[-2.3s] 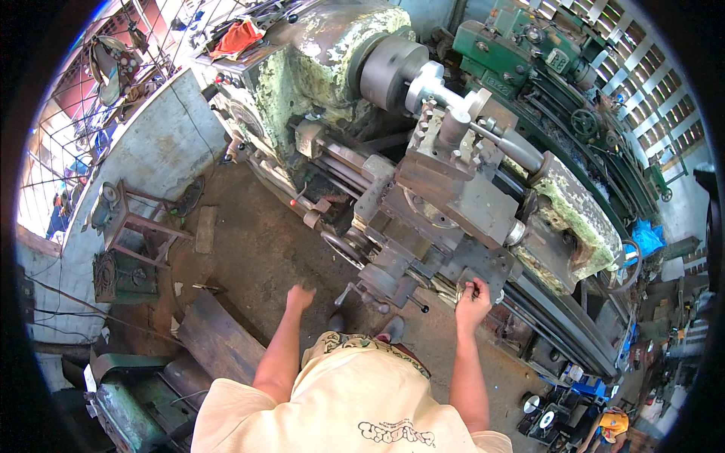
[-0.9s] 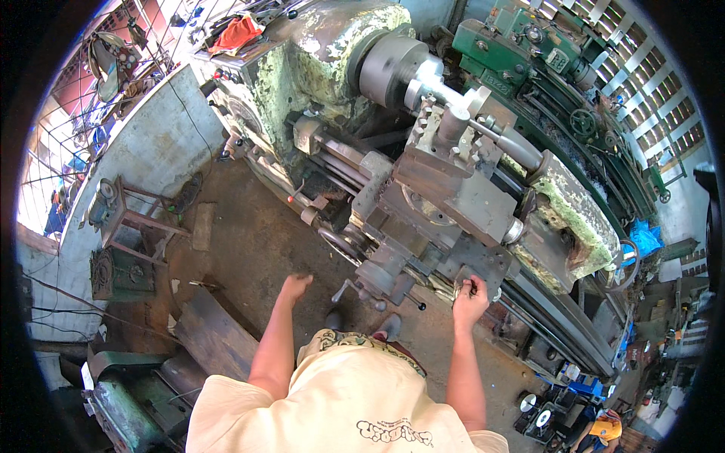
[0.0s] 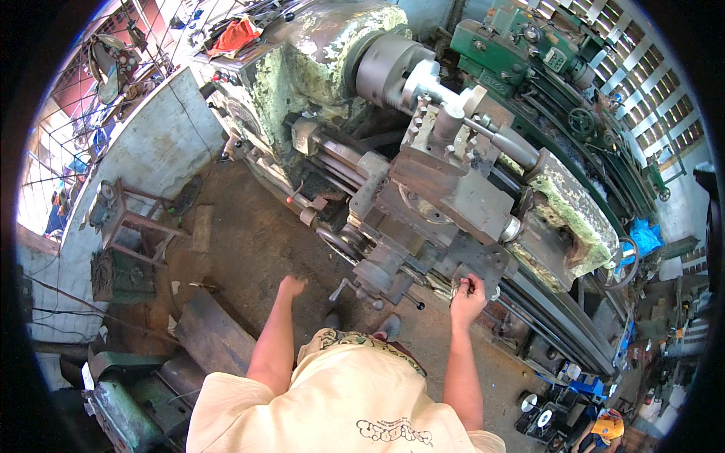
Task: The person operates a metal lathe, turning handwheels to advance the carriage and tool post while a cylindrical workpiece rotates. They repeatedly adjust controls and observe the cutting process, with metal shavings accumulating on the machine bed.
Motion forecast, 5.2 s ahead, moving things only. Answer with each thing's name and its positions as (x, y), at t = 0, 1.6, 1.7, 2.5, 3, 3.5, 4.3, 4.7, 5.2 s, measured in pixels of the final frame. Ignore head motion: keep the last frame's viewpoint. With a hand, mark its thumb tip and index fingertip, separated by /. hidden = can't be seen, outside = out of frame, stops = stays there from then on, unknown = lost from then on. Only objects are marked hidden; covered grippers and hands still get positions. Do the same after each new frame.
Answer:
left hand: (308, 283)/(297, 277) (300, 324)/(295, 319) (299, 326)/(294, 325) (339, 245)/(324, 227) (338, 246)/(323, 227) (332, 248)/(323, 227) (328, 249)/(321, 225) stops

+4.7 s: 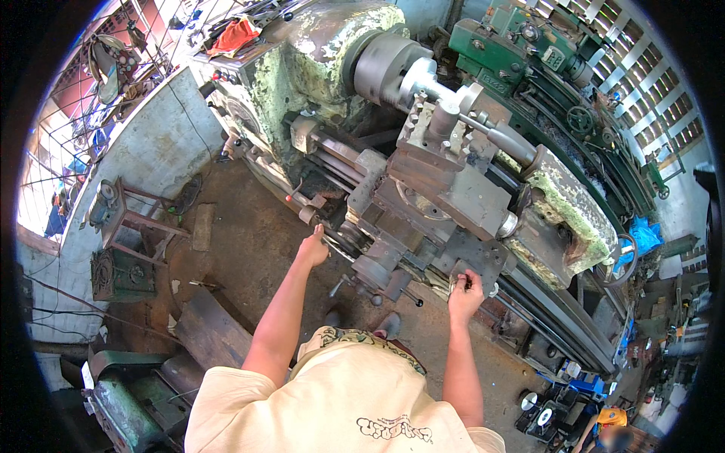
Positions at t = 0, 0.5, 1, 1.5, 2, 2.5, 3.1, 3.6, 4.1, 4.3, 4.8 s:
left hand: (323, 248)/(318, 225) (323, 246)/(318, 222) (319, 248)/(318, 225) (311, 258)/(307, 247) (293, 322)/(291, 319) (330, 244)/(317, 227) (326, 246)/(318, 226) (300, 311)/(300, 310) (306, 289)/(299, 291) (315, 251)/(303, 244) (343, 246)/(322, 226)

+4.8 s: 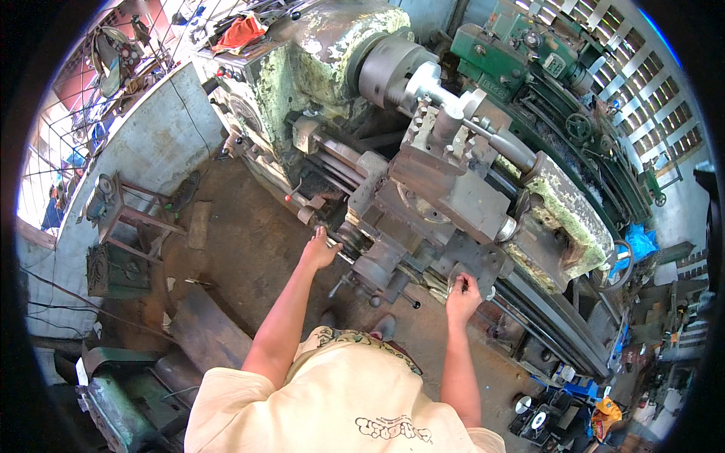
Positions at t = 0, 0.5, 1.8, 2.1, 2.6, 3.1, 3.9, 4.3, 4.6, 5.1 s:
left hand: (342, 247)/(321, 226) (307, 265)/(301, 262) (316, 308)/(313, 314) (315, 316)/(312, 320) (267, 324)/(267, 317) (286, 292)/(281, 286) (292, 283)/(287, 281) (326, 239)/(319, 224) (328, 240)/(320, 226) (317, 246)/(311, 231)
right hand: (461, 279)/(463, 275) (459, 276)/(462, 275) (453, 279)/(455, 275) (447, 282)/(449, 276) (441, 284)/(445, 275) (452, 283)/(459, 276) stops

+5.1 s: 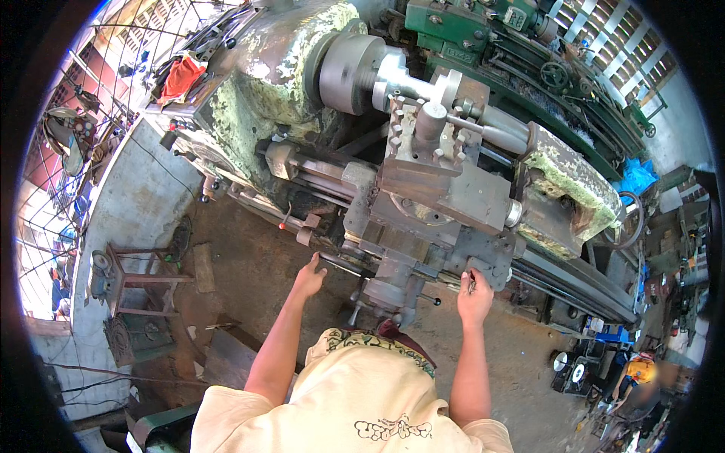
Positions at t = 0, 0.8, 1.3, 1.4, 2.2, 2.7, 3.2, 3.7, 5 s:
left hand: (324, 271)/(313, 256) (330, 277)/(315, 265) (339, 263)/(325, 257) (338, 263)/(325, 257) (335, 268)/(322, 254) (335, 268)/(320, 253) (334, 259)/(317, 254) (336, 251)/(331, 259) (339, 253)/(327, 258)
right hand: (466, 276)/(471, 271) (458, 281)/(463, 278) (438, 299)/(434, 300) (435, 298)/(438, 296) (425, 308)/(434, 298) (440, 298)/(435, 298) (446, 297)/(437, 297) (447, 297)/(436, 297) (501, 301)/(499, 300)

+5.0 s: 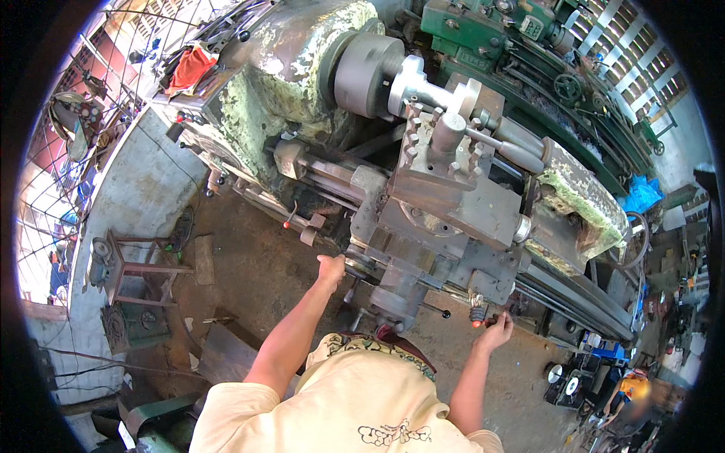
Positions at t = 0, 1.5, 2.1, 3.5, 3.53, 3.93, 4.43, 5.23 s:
right hand: (502, 314)/(500, 313) (490, 292)/(491, 291) stops

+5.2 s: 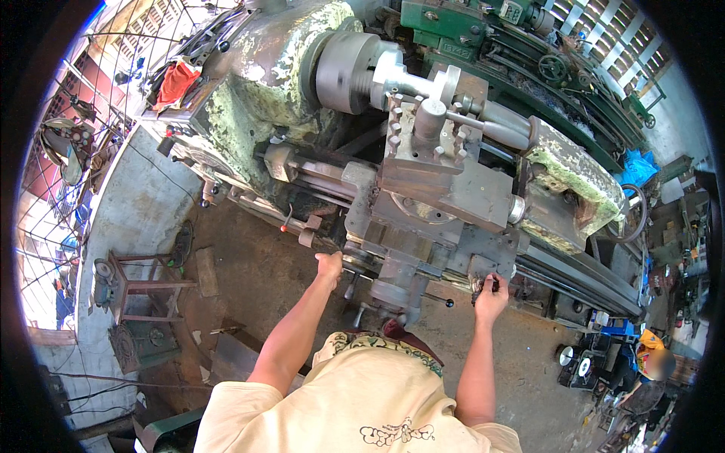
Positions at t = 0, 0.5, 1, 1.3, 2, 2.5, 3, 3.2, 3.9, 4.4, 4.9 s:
metal carriage handwheel: (350, 266) (349, 265) (350, 266) (349, 265) (350, 266) (349, 265) (350, 266) (349, 265) (349, 265) (346, 272) (334, 282)
left hand: (340, 253)/(331, 256) (340, 252)/(330, 256) (340, 252)/(330, 255) (340, 253)/(331, 255) (338, 252)/(334, 256) (340, 252)/(333, 256) (339, 252)/(333, 255) (339, 252)/(333, 256) (339, 253)/(335, 259) (334, 258)/(326, 261) (325, 265)/(315, 263)
right hand: (490, 276)/(491, 275) (490, 275)/(491, 275) (490, 276)/(491, 275) (490, 276)/(491, 276) (490, 276)/(491, 276) (490, 275)/(491, 275) (490, 276)/(491, 275) (490, 276)/(491, 275) (490, 277)/(491, 276) (480, 281)/(487, 278) (472, 291)/(478, 288)

